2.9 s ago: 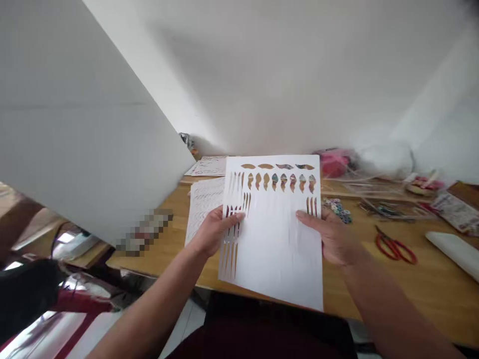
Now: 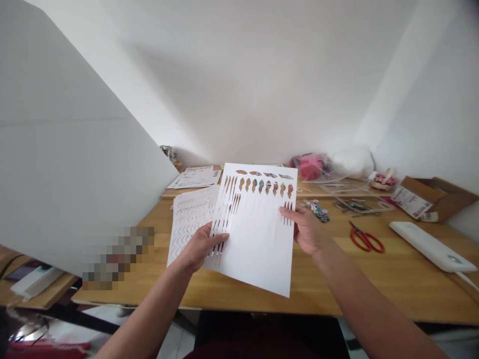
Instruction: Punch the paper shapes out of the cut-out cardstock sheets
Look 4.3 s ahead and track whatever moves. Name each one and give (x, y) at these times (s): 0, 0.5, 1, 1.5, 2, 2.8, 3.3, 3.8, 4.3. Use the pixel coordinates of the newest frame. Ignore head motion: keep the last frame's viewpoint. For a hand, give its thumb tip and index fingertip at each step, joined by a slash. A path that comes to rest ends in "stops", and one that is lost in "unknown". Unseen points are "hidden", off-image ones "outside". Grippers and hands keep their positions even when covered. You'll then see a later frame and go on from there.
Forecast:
white cardstock sheet with leaf cut-outs: (254, 225) (261, 228) (257, 203) (264, 198) (262, 192) (262, 192) (260, 196) (228, 188) (195, 216)
left hand: (229, 234)/(230, 226) (230, 242)/(232, 234) (234, 217)/(231, 212) (248, 219)/(243, 211) (242, 216)/(234, 206) (240, 213)/(234, 207) (235, 210)/(237, 211) (206, 207)/(206, 207) (174, 230)/(174, 230)

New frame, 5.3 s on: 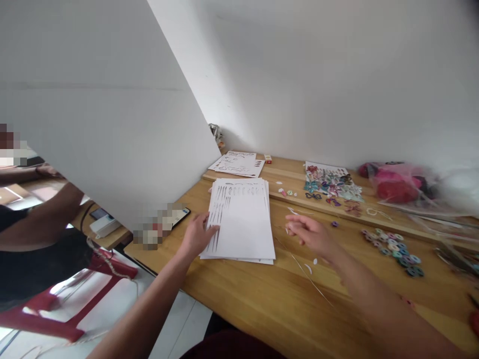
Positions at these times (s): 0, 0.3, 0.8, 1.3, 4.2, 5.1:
thick stack of cut cardstock sheets: (241, 221) (243, 222) (247, 213) (289, 174) (307, 213) (289, 229)
left hand: (215, 225)/(212, 215) (217, 228)/(211, 211) (214, 219)/(211, 206) (243, 218)/(235, 200) (261, 218)/(258, 211) unknown
right hand: (288, 225)/(286, 219) (263, 210)/(263, 208) (264, 202)/(267, 196) (309, 212)/(315, 201) (338, 233)/(340, 221) (335, 236)/(331, 229)

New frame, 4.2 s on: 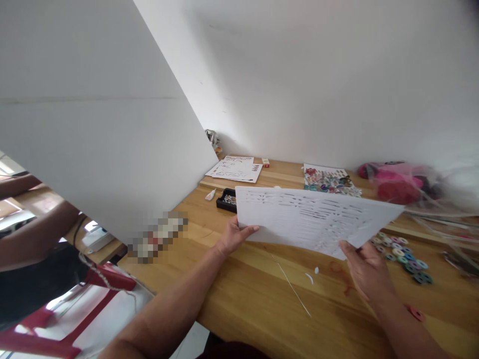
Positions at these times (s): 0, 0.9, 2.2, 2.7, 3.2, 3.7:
thick stack of cut cardstock sheets: (307, 219) (289, 236) (298, 218) (301, 220) (306, 222) (306, 218)
right hand: (340, 240)/(341, 227) (337, 243)/(332, 235) (338, 240)/(341, 232) (378, 196)/(368, 204) (368, 194)/(365, 199) (374, 193)/(365, 202)

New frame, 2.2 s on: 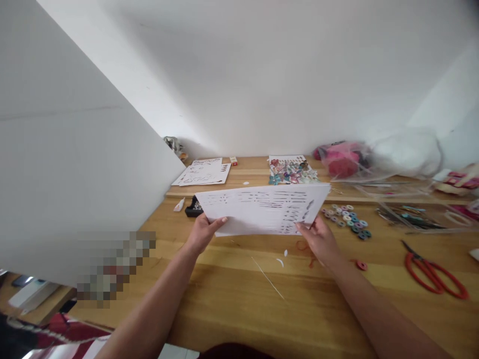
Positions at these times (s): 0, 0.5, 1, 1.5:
left hand: (227, 217)/(226, 209) (228, 219)/(227, 212) (222, 211)/(220, 201) (208, 177)/(215, 189)
right hand: (297, 222)/(300, 213) (313, 177)/(310, 185) (307, 177)/(308, 181) (310, 175)/(309, 183)

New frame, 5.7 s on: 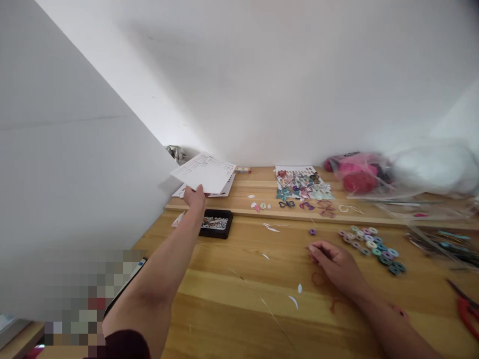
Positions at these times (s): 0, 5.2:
thick stack of cut cardstock sheets: (204, 174) (235, 170)
loose bunch of cut cardstock sheets: (222, 190) (183, 161)
left hand: (203, 185)/(200, 183) (174, 177)/(173, 177)

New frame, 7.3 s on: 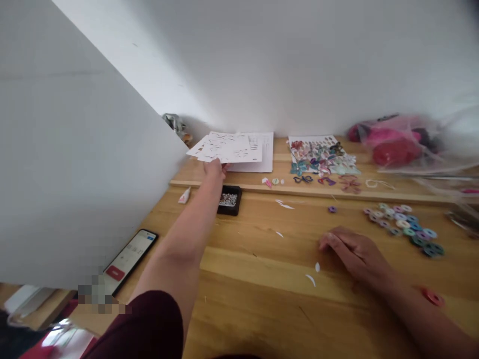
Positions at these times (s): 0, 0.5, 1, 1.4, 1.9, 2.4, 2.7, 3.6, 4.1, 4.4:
loose bunch of cut cardstock sheets: (227, 148) (243, 151) (245, 155) (240, 158) stops
white cardstock sheet with heart cut-outs: hidden hidden (239, 153) (235, 148) (238, 174) (346, 205) (342, 207) (317, 211) (284, 259) (292, 280)
left hand: (219, 156)/(212, 150) (230, 151)/(227, 151) (221, 153)/(220, 155) (217, 148)/(213, 146) (186, 167)/(182, 156) (254, 223)/(248, 215) (255, 219)/(248, 210) (224, 210)/(253, 208) (238, 213)/(261, 218) (253, 223)/(269, 229)
right hand: (327, 235)/(324, 250) (326, 233)/(324, 249) (325, 233)/(323, 248) (327, 233)/(324, 248) (351, 232)/(315, 238) (386, 230)/(380, 226) (400, 232)/(387, 231) (365, 242)/(355, 238) (338, 269)/(323, 255) (352, 256)/(337, 239)

